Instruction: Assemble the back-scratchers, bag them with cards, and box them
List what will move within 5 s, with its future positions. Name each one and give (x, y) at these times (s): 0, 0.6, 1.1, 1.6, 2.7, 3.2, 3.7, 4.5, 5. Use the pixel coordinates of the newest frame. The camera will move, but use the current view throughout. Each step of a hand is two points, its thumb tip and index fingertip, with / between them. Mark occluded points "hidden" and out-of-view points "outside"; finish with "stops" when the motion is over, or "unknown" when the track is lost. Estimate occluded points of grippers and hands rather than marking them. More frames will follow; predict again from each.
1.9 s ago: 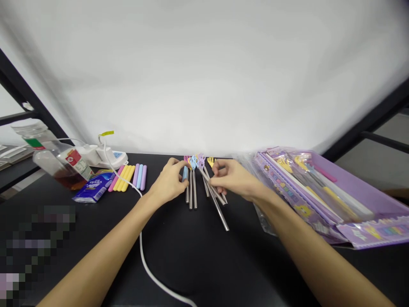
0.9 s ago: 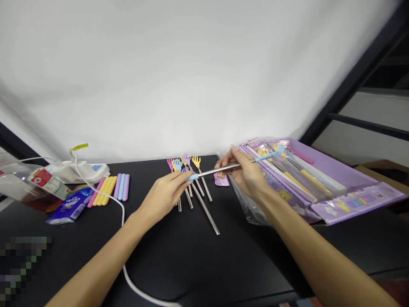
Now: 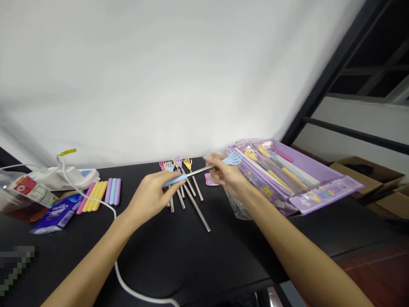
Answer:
blue claw back-scratcher with metal shaft: (208, 168) (198, 179) (191, 185) (198, 181) (194, 161) (195, 162) (179, 171) (198, 167) (211, 167)
light blue handle grip: (174, 181) (176, 183) hidden hidden (87, 195) (77, 194) (68, 211) (157, 188) (190, 179)
light blue handle grip: (113, 191) (113, 191) (113, 191) (113, 191) (113, 191) (113, 191) (124, 180) (151, 165) (151, 165)
purple handle grip: (118, 191) (118, 191) (118, 191) (118, 191) (118, 191) (127, 182) (137, 173) (158, 167) (158, 167)
left hand: (184, 182)/(183, 178) (178, 186)/(178, 184) (179, 188)/(176, 199) (187, 190)/(187, 186) (161, 174)/(160, 174) (163, 172)/(161, 174) (175, 174)/(174, 172) (183, 178)/(177, 175) (186, 185)/(182, 185)
right hand: (205, 156)/(211, 167) (205, 180)/(204, 184) (202, 184)/(197, 187) (189, 185)/(191, 181) (233, 139)/(234, 148) (262, 131)/(256, 144) (249, 134)/(243, 149) (225, 144)/(216, 157) (213, 157)/(218, 167)

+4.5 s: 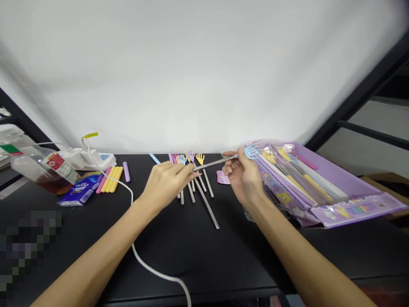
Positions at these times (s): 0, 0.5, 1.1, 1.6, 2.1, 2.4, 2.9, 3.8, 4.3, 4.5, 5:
blue claw back-scratcher with metal shaft: (213, 163) (226, 164) (222, 163) (218, 158) (211, 158) (220, 160) (212, 164) (217, 164) (192, 167) (196, 167) (193, 178)
light blue handle grip: (171, 178) (204, 173) (198, 170) (127, 171) (103, 165) (123, 169) (154, 175) (128, 179) (82, 194) (90, 190) (83, 223)
left hand: (196, 172)/(190, 168) (199, 179)/(194, 179) (193, 175)/(193, 168) (184, 168)/(180, 165) (177, 164)/(174, 163) (190, 170)/(186, 165) (198, 170)/(190, 172) (191, 169)/(186, 169) (197, 168)/(198, 164) (201, 168)/(199, 169) (204, 174)/(198, 172)
right hand: (246, 142)/(233, 154) (231, 154)/(234, 165) (243, 145)/(239, 158) (281, 136)/(269, 152) (295, 145)/(285, 155) (279, 139)/(268, 153) (244, 145)/(233, 160) (300, 138)/(276, 154) (298, 135)/(276, 152) (304, 131)/(281, 150) (281, 135)/(265, 152)

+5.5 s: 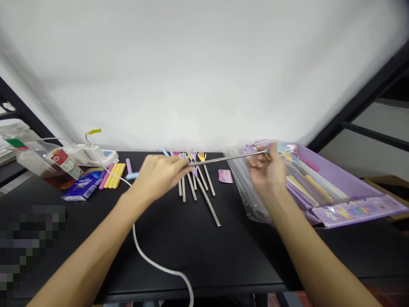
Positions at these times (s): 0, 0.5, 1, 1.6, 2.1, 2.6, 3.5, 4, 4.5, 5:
blue claw back-scratcher with metal shaft: (212, 160) (219, 157) (216, 164) (212, 166) (215, 151) (210, 165) (214, 177) (222, 176) (220, 175) (219, 169)
light blue handle grip: (134, 176) (184, 162) (192, 172) (198, 177) (199, 186) (205, 199) (233, 185) (240, 181) (236, 181) (236, 175)
clear plastic sleeve bag: hidden hidden hidden (249, 184) (241, 187) (212, 189) (180, 172) (169, 157) (172, 159) (173, 159)
left hand: (192, 168)/(185, 165) (190, 166)/(184, 162) (199, 175)/(197, 170) (206, 177)/(204, 177) (210, 166)/(214, 175) (216, 180)/(218, 175) (179, 150)/(176, 144) (186, 157)/(168, 135) (190, 160)/(178, 138) (190, 159)/(175, 139)
right hand: (278, 140)/(268, 150) (246, 145)/(251, 152) (220, 162)/(222, 163) (252, 174)/(248, 168) (224, 170)/(219, 165) (209, 169)/(208, 172) (226, 188)/(217, 177) (235, 182)/(225, 176) (231, 182)/(223, 180) (229, 178)/(222, 171)

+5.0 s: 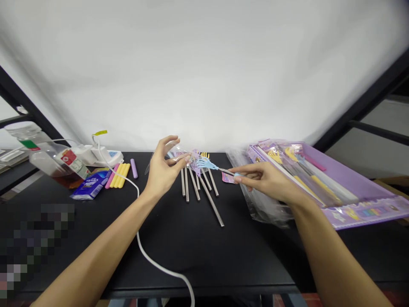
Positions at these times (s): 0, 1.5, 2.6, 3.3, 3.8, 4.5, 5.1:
blue claw back-scratcher with metal shaft: (222, 170) (187, 161) (191, 153) (198, 187) (204, 201) (208, 213) (208, 215)
light blue handle grip: (239, 176) (214, 179) (208, 175) (213, 220) (213, 245) (214, 263) (214, 265)
clear plastic sleeve bag: (176, 159) (185, 160) (196, 161) (205, 201) (215, 228) (214, 233) (214, 234)
small pink and purple card: (228, 177) (228, 177) (228, 177) (228, 177) (228, 175) (229, 173) (226, 167)
left hand: (193, 159)/(178, 140) (195, 158)/(187, 144) (215, 183)/(212, 173) (192, 159)/(188, 151) (203, 170)/(200, 164) (210, 181)/(206, 150) (211, 182)/(207, 151)
right hand: (233, 178)/(225, 172) (227, 198)/(217, 181) (217, 182)/(222, 180) (223, 233)/(230, 226) (231, 174)/(228, 170) (226, 176)/(227, 168) (230, 172)/(227, 168)

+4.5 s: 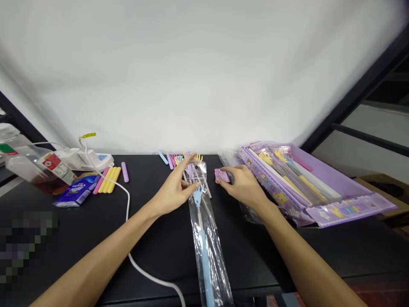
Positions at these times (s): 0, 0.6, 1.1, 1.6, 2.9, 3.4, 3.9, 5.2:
blue claw back-scratcher with metal shaft: (200, 217) (201, 219) (201, 218) (204, 226) stops
small pink and purple card: (222, 175) (219, 169) (220, 166) (213, 163) (208, 164) (208, 163) (208, 165) (208, 172)
left hand: (202, 184)/(198, 152) (203, 185)/(199, 154) (204, 185)/(199, 153) (210, 190)/(204, 158) stops
right hand: (218, 178)/(220, 170) (222, 174)/(219, 170) (223, 167)/(226, 159) (224, 162)/(219, 159) (216, 159)/(217, 159) (219, 160)/(219, 160) (216, 163)/(217, 164) (209, 171)/(210, 167)

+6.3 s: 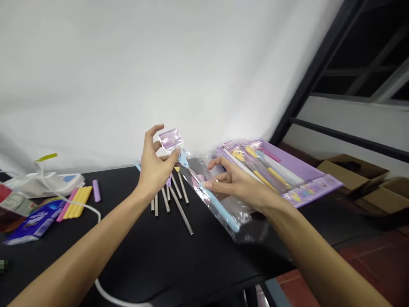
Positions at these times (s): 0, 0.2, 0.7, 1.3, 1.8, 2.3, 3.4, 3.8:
blue claw back-scratcher with metal shaft: (197, 179) (232, 157) (257, 161) stops
light blue handle grip: (222, 211) (261, 179) (276, 178) (271, 178) stops
light blue handle grip: (139, 167) (139, 167) (139, 167) (139, 167) hidden hidden hidden (101, 209)
purple handle grip: (148, 171) (148, 171) (148, 171) (148, 171) (146, 179) (145, 188) (131, 181) (143, 175)
purple claw back-scratcher with metal shaft: (178, 205) (178, 205) (178, 205) (178, 205) (178, 205) (178, 205) (179, 194) (178, 188)
clear plastic sleeve bag: (206, 189) (242, 164) (264, 168) stops
small pink and purple card: (170, 139) (208, 126) (245, 143) hidden hidden hidden hidden hidden
left hand: (185, 151)/(168, 129) (216, 133)/(201, 116) (257, 170)/(250, 163) (183, 167)/(186, 171) (144, 177)/(148, 167) (145, 180)/(146, 181) (130, 185)/(126, 188) (140, 183)/(137, 184)
right hand: (205, 183)/(210, 173) (244, 166)/(244, 162) (263, 166)/(261, 163) (200, 154)/(197, 155) (175, 179)/(172, 180) (176, 178)/(174, 179) (184, 199)/(186, 194) (183, 194)/(187, 188)

